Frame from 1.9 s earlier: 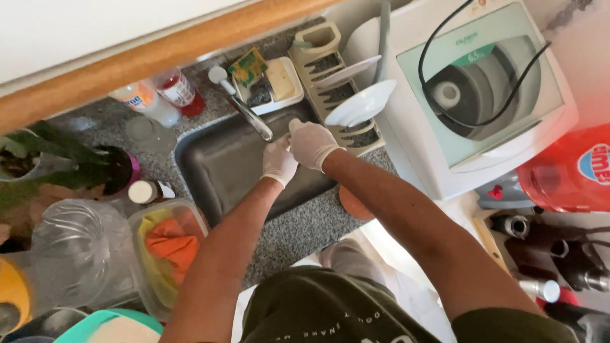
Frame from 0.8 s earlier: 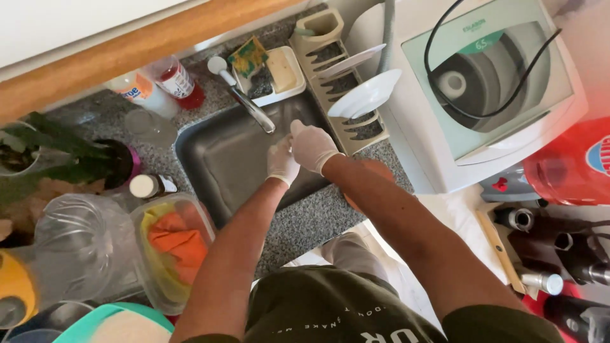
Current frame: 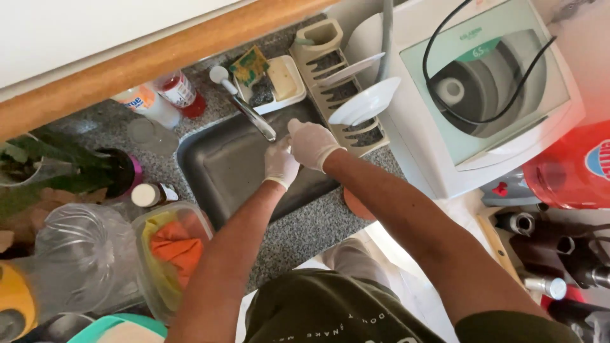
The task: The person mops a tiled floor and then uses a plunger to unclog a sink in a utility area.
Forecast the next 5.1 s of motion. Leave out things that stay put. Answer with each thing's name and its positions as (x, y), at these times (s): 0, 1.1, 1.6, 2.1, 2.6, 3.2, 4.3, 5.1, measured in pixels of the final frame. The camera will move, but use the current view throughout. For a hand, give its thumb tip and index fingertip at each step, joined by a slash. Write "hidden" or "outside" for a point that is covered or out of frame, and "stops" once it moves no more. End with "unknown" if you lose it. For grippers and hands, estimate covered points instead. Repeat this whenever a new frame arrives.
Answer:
right hand: (294, 143)/(300, 139) (297, 141)/(301, 137) (294, 126)/(296, 123) (298, 141)/(304, 139) (301, 144)/(304, 140) (303, 138)/(306, 134) (295, 140)/(300, 131) (296, 137)/(300, 131)

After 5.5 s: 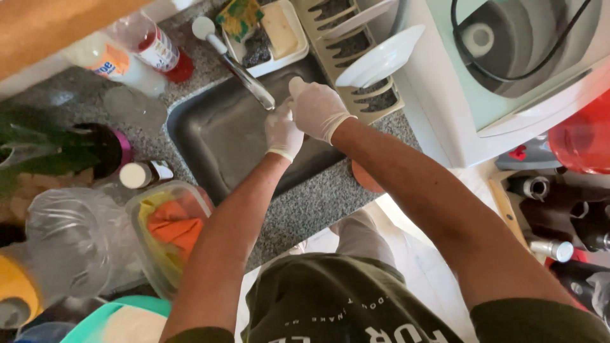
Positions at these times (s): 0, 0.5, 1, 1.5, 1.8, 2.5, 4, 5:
left hand: (298, 111)/(302, 111) (293, 108)/(294, 103) (294, 111)/(296, 103) (298, 110)/(303, 108) (296, 98)/(306, 104) (295, 103)/(307, 105) stops

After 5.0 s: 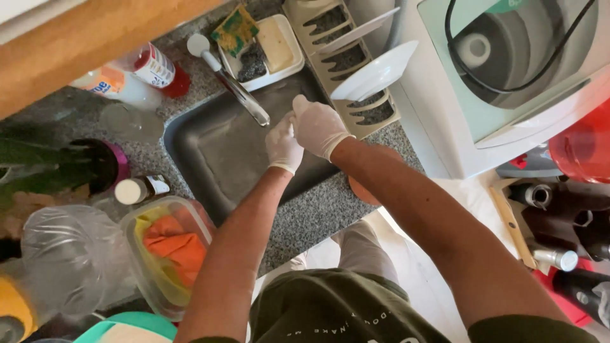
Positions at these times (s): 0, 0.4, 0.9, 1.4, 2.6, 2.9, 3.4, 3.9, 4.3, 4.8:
red rubber plunger with wooden handle: (295, 125) (279, 125) (282, 123) (286, 121) (287, 121) (291, 121) stops
left hand: (290, 119)/(301, 116) (285, 122)/(292, 119) (286, 122)/(290, 116) (295, 124)/(292, 109) (291, 118)/(299, 125) (302, 124)/(299, 117) (303, 123)/(300, 117) (293, 111)/(302, 117) (292, 117)/(307, 121) (296, 119)/(301, 116)
right hand: (295, 117)/(303, 117) (285, 121)/(288, 118) (288, 120)/(291, 116) (290, 114)/(295, 109) (289, 119)/(297, 113) (298, 117)/(300, 115) stops

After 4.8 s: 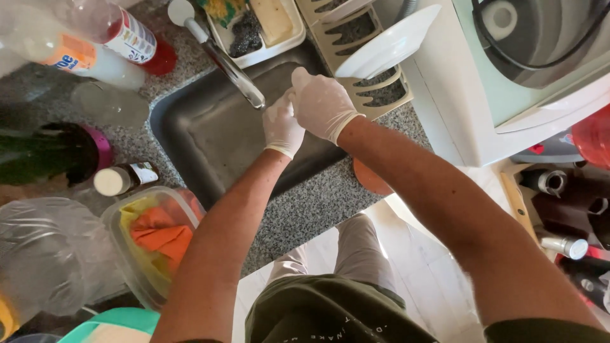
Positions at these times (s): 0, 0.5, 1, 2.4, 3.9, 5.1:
red rubber plunger with wooden handle: (293, 101) (289, 102) (283, 97) (295, 101) (296, 103) (301, 115)
left hand: (296, 99)/(301, 96) (293, 97)/(297, 97) (290, 104)/(290, 108) (294, 99)/(301, 105) (299, 105)/(302, 104) (334, 101)/(328, 87)
right hand: (291, 95)/(303, 94) (290, 94)/(299, 90) (281, 93)/(292, 88) (291, 95)/(303, 91) (293, 95)/(303, 94) (320, 91)/(328, 86)

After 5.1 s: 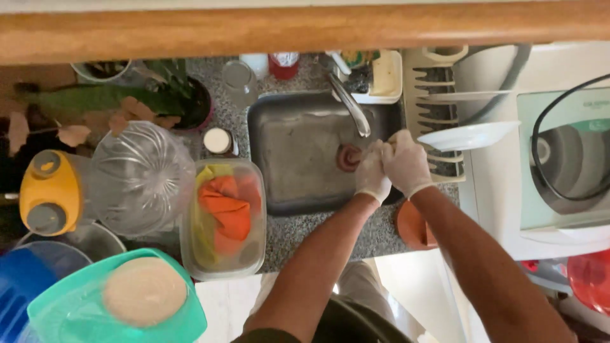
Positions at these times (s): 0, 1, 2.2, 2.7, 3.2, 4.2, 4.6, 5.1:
red rubber plunger with wooden handle: (356, 157) (351, 156) (331, 153) (324, 152) (325, 157) (326, 163) (335, 172) (363, 168)
left hand: (386, 157)/(384, 145) (387, 150)/(380, 134) (375, 172)/(369, 153) (354, 170)/(353, 150) (354, 182)/(353, 163) (354, 196)/(357, 178) (366, 207)/(370, 189) (392, 196)/(397, 184)
right hand: (387, 145)/(392, 144) (383, 143)/(388, 140) (379, 171)/(387, 168) (358, 172)/(365, 166) (355, 185)/(363, 179) (356, 195)/(363, 199) (368, 207)/(374, 211) (393, 203)/(396, 203)

